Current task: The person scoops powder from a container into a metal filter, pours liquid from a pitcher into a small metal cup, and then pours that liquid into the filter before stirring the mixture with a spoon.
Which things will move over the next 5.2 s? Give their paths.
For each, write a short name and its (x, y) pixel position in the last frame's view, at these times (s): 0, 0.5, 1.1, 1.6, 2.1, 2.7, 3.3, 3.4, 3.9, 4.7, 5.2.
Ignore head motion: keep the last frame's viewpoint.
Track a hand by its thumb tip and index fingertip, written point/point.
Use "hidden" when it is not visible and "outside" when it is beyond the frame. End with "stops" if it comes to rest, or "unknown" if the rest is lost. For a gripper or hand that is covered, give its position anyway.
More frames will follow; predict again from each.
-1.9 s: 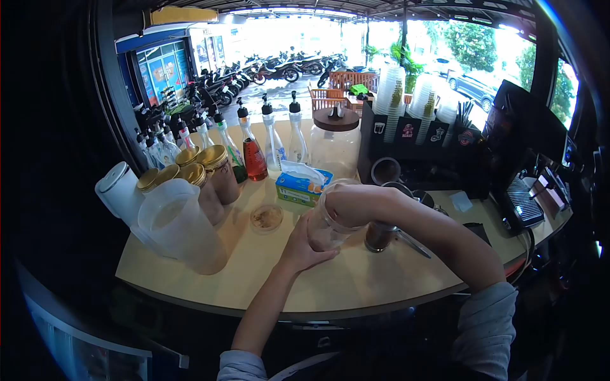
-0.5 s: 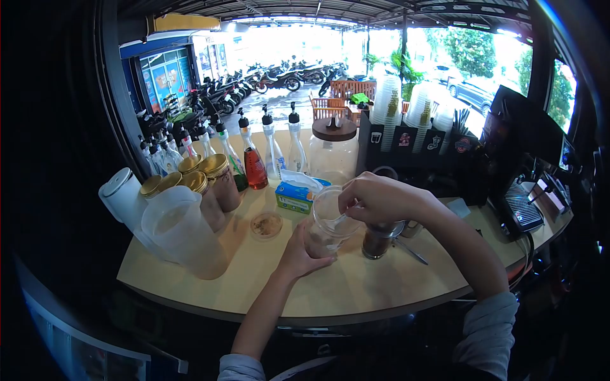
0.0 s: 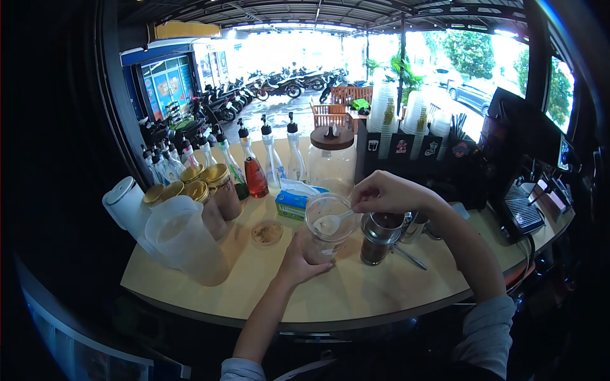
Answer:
clear plastic powder container with red label: (326, 230) (314, 227) (309, 226) (310, 227) (311, 226) (311, 226) (312, 226) (312, 225) stops
white plastic spoon: (335, 221) (371, 192) (405, 197) (406, 197) (404, 212) (408, 203) (404, 201) (402, 197) (320, 189) hidden hidden
left hand: (331, 265)/(310, 224) (333, 260)/(314, 225) (332, 259)/(316, 233) (332, 259)/(315, 233) (333, 258)/(318, 233) (334, 258)/(317, 232) (335, 257)/(319, 231) (334, 257)/(317, 231) (332, 254)/(305, 225) (389, 235)/(373, 207) (387, 240)/(369, 211)
right hand: (358, 209)/(358, 207) (399, 184)/(396, 183) (425, 203)/(421, 197) (426, 205)/(422, 199) (425, 219)/(421, 212) (427, 209)/(423, 202) (424, 208)/(420, 201) (423, 202)/(419, 197) (340, 181)/(338, 180) (429, 209)/(428, 206) (429, 216)/(428, 226)

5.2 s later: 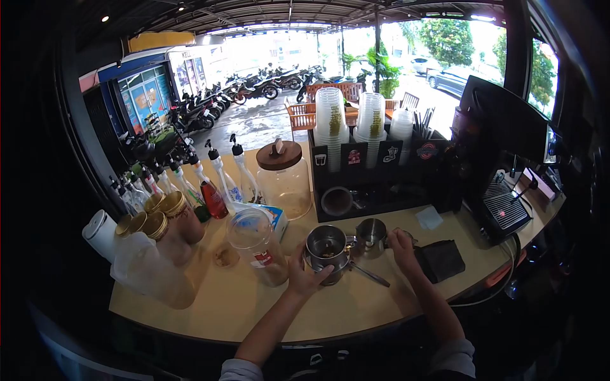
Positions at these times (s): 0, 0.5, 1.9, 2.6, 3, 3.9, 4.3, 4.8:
small steel pitcher: (371, 238) (353, 215) (325, 214) (325, 217) (329, 214) (328, 207) (330, 207) (333, 204)
right hand: (389, 230)/(389, 240) (382, 197)/(392, 200) (345, 203)/(363, 196) (341, 205)/(355, 201) (344, 204)/(361, 199) (339, 197)/(354, 191) (339, 197)/(356, 190) (343, 194)/(358, 189)

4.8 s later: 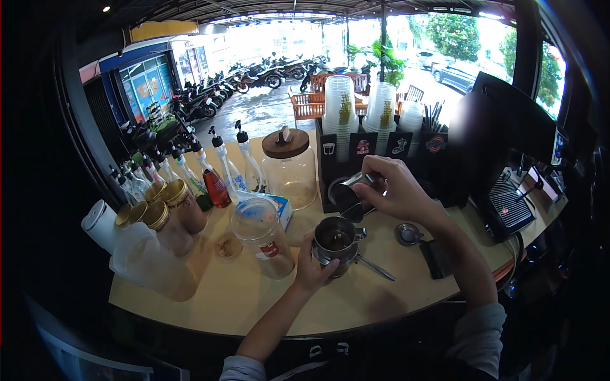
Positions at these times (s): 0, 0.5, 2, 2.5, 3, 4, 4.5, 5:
small steel pitcher: (352, 195) (344, 200) (374, 220) (380, 227) stops
long metal spoon: (375, 268) (375, 268) (375, 268) (374, 265) (368, 223) (349, 236) (347, 247) (360, 241)
right hand: (356, 185)/(372, 180) (344, 187)/(362, 181) (386, 208)/(388, 216) (378, 270)/(383, 266) (398, 236)/(398, 232) (356, 243)/(353, 235) (353, 264)/(352, 254) (363, 264)/(358, 251)

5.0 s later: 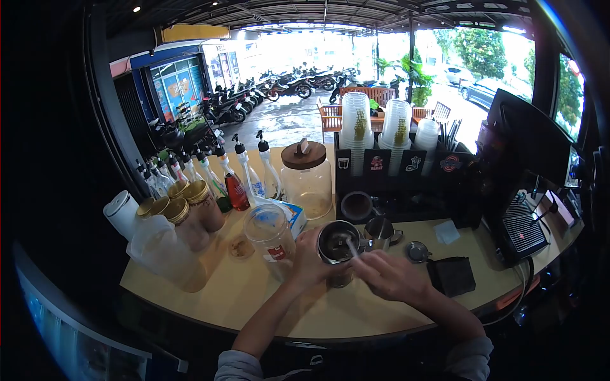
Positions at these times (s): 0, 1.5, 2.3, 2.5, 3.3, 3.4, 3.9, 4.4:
long metal spoon: (354, 251) (373, 234) (368, 230) (369, 227) (365, 220) stops
left hand: (351, 262)/(333, 224) (341, 260)/(347, 217) stops
right hand: (360, 274)/(354, 261) (382, 230)/(374, 234) (379, 223)/(369, 231) (382, 216)/(373, 223) (368, 210)/(364, 216) stops

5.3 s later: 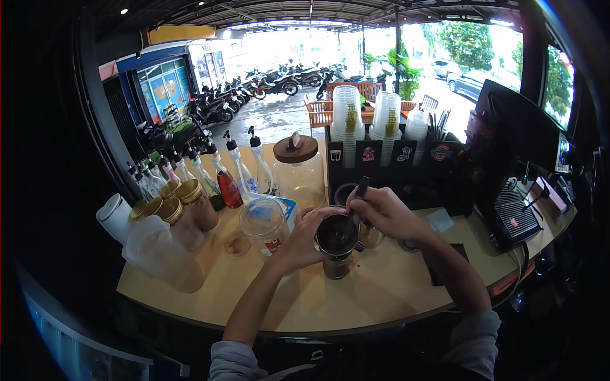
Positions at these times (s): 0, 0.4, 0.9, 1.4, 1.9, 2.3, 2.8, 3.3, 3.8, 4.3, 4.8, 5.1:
right hand: (352, 201)/(351, 207) (354, 196)/(353, 203) (355, 197)/(353, 204) (357, 202)/(355, 206) (355, 200)/(354, 204) (353, 197)/(351, 201) (351, 195)/(352, 201) (353, 194)/(357, 202) (355, 198)/(353, 199) (362, 194)/(360, 198) (358, 193)/(355, 199) (359, 188)/(357, 194)

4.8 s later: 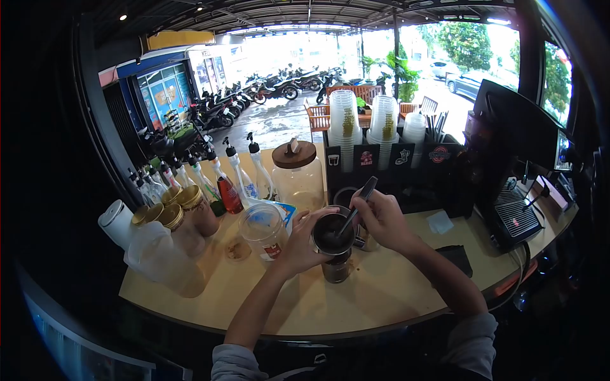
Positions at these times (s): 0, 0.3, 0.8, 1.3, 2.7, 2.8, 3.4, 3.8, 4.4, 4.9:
small steel pitcher: (367, 239) (367, 239) (367, 239) (367, 239) (367, 239) (367, 239) (367, 239) (375, 232) (384, 216) (337, 204)
long metal spoon: (356, 210) (356, 201) (352, 201) (353, 202) (354, 224) (354, 223) (327, 228) (321, 224) (310, 222) (303, 219)
right hand: (354, 198)/(351, 203) (355, 192)/(354, 199) (347, 195)/(349, 202) (350, 199)/(350, 204) (354, 217)/(359, 215) (350, 223)/(354, 220) (384, 219)/(384, 210) (390, 225)/(387, 229) (389, 198)/(392, 206) (365, 192)/(378, 195)

